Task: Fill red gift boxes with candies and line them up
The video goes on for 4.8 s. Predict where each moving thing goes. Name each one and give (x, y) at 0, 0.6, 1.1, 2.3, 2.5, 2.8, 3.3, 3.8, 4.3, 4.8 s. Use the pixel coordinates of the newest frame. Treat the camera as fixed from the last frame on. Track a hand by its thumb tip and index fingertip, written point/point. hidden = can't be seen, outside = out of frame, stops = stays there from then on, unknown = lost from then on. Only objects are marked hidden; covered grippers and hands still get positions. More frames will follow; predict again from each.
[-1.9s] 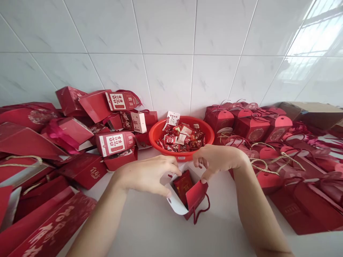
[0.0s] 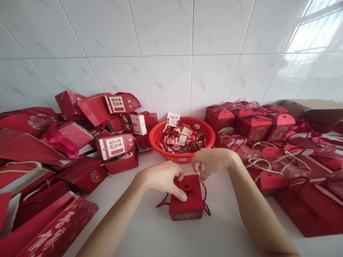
red gift box with gold lettering: (186, 199) (186, 196) (190, 190) (196, 178) (194, 180) (197, 173) (228, 124) (233, 121) stops
left hand: (185, 201)/(177, 184) (187, 193)/(171, 184) unknown
right hand: (202, 184)/(199, 176) (198, 175)/(197, 176) (195, 175)/(191, 172) (188, 158)/(186, 147) (194, 154)/(186, 144) (199, 139)/(195, 134) (234, 91)/(236, 89) (234, 98)/(238, 96) (235, 98)/(233, 96) (232, 107)/(228, 106)

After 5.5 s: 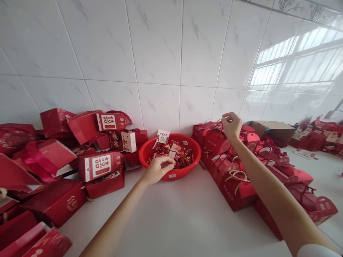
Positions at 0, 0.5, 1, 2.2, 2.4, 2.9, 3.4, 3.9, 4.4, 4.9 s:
red gift box with white label: (113, 121) (113, 121) (113, 121) (113, 121) (113, 121) (113, 121) (113, 121) (113, 121) (110, 122) (145, 158)
left hand: (175, 165)/(176, 165) (175, 165)/(175, 165) (175, 165)/(176, 166) (175, 166)/(176, 167) (175, 166)/(176, 167) (174, 165)/(175, 165) (138, 126)/(140, 124) (113, 121)/(113, 118) (122, 124)/(121, 124) (140, 129)/(132, 137)
right hand: (224, 120)/(222, 118) (219, 119)/(218, 118) (219, 126)/(216, 124) (213, 130)/(210, 129) (211, 129)/(210, 129) (179, 140)/(177, 143) (172, 154)/(171, 158) (172, 154)/(172, 157) (172, 156)/(171, 160) (179, 143)/(179, 147)

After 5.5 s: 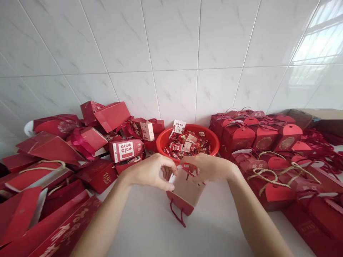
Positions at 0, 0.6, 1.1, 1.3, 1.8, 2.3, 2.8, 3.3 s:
red gift box with white label: (185, 191) (183, 201) (182, 194) (185, 194) stops
small red and gold candy carton: hidden hidden (192, 138) (192, 138) (192, 138) (194, 134) (192, 131) (195, 130)
left hand: (172, 190)/(174, 179) (163, 210)/(181, 177) (162, 200)/(182, 169) (173, 169)/(179, 152) (189, 138)/(188, 132) (190, 138)/(191, 135) (190, 133)/(192, 128) (189, 135)/(193, 124)
right hand: (192, 183)/(181, 169) (204, 176)/(207, 176) (201, 159)/(205, 164) (201, 135)/(201, 137) (206, 130)/(207, 130) (203, 131)/(204, 130) (195, 134)/(197, 133) (194, 135)/(196, 130)

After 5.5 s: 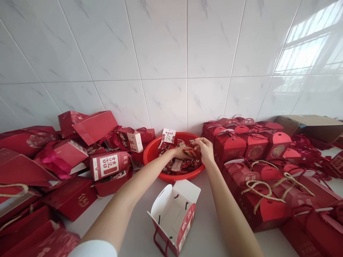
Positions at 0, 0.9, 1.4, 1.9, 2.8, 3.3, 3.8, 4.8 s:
small red and gold candy carton: (189, 151) (178, 135) (178, 136) (176, 141) hidden hidden hidden (159, 166)
red patterned candy packet: hidden (190, 143) (194, 140) (196, 144) (195, 144) (195, 144) (195, 144) (176, 193)
left hand: (191, 158)/(194, 151) (185, 139)/(185, 135) (186, 139)/(183, 138) (185, 143)/(180, 142) (185, 147)/(179, 149) (186, 142)/(179, 147) (180, 150)/(178, 150) (169, 155)/(173, 158)
right hand: (196, 142)/(196, 141) (188, 142)/(190, 141) (196, 138)/(196, 140) (197, 138)/(197, 140) (195, 138)/(195, 140) (195, 137)/(194, 140) (194, 137)/(194, 140) (175, 187)/(179, 190)

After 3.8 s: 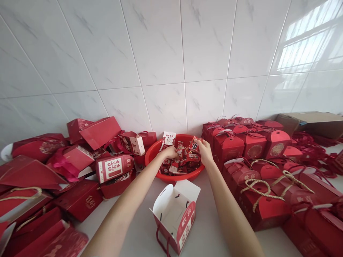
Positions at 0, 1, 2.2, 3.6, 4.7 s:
red gift box with white label: (175, 216) (175, 216) (175, 216) (168, 225) (174, 230)
small red and gold candy carton: hidden (159, 167) (166, 218) hidden hidden
red patterned candy packet: (194, 145) (175, 192) (171, 228) hidden hidden
left hand: (181, 152)/(179, 152) (168, 156)/(172, 160) (182, 190)/(185, 194) (162, 219)/(153, 210) (172, 236)/(168, 218)
right hand: (193, 138)/(193, 141) (174, 187)/(178, 189) (178, 184)/(184, 186) (179, 242)/(180, 240) (185, 224)/(178, 201)

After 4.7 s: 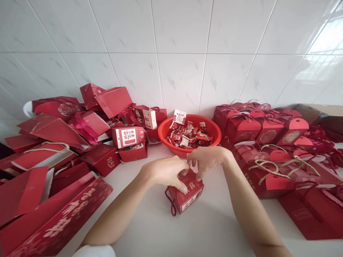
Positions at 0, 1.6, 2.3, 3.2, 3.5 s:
red gift box with white label: (185, 189) (195, 179) (198, 168) (208, 161) (232, 141)
left hand: (187, 192)/(182, 180) (178, 174)/(189, 167) (193, 138)/(196, 125) (203, 148)/(197, 125) (211, 154)/(208, 138)
right hand: (198, 185)/(189, 169) (192, 166)/(197, 165) (190, 145)/(196, 146) (206, 127)/(209, 126) (262, 103)/(264, 100)

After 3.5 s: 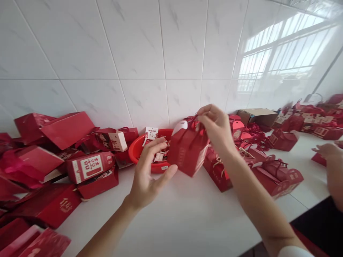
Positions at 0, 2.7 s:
red gift box with white label: (188, 148) (239, 132)
left hand: (173, 163)/(169, 151) (194, 185)/(192, 193)
right hand: (200, 118)/(200, 116) (237, 116)/(234, 122)

